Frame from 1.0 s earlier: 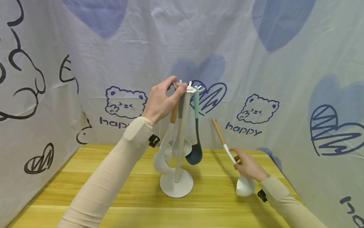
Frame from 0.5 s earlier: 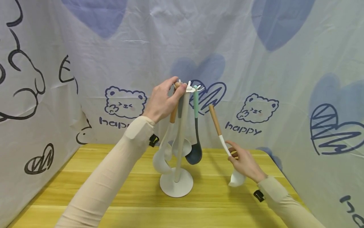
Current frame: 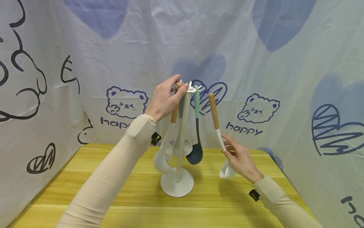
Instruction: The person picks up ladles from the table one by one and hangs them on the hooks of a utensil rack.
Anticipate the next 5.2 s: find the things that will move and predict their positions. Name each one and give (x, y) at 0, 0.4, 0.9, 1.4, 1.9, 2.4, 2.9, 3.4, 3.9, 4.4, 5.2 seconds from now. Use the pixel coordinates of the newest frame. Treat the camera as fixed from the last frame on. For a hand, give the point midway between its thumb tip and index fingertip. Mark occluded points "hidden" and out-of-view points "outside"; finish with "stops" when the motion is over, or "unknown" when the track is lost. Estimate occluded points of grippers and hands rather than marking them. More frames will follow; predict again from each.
white ladle with wooden handle: (220, 137) (219, 134) (214, 132) (211, 131) (209, 132) (205, 133) (201, 133) (200, 133) stops
right hand: (218, 141) (218, 139) (212, 137) (210, 137) (208, 137) (204, 139) (200, 140) (198, 142) stops

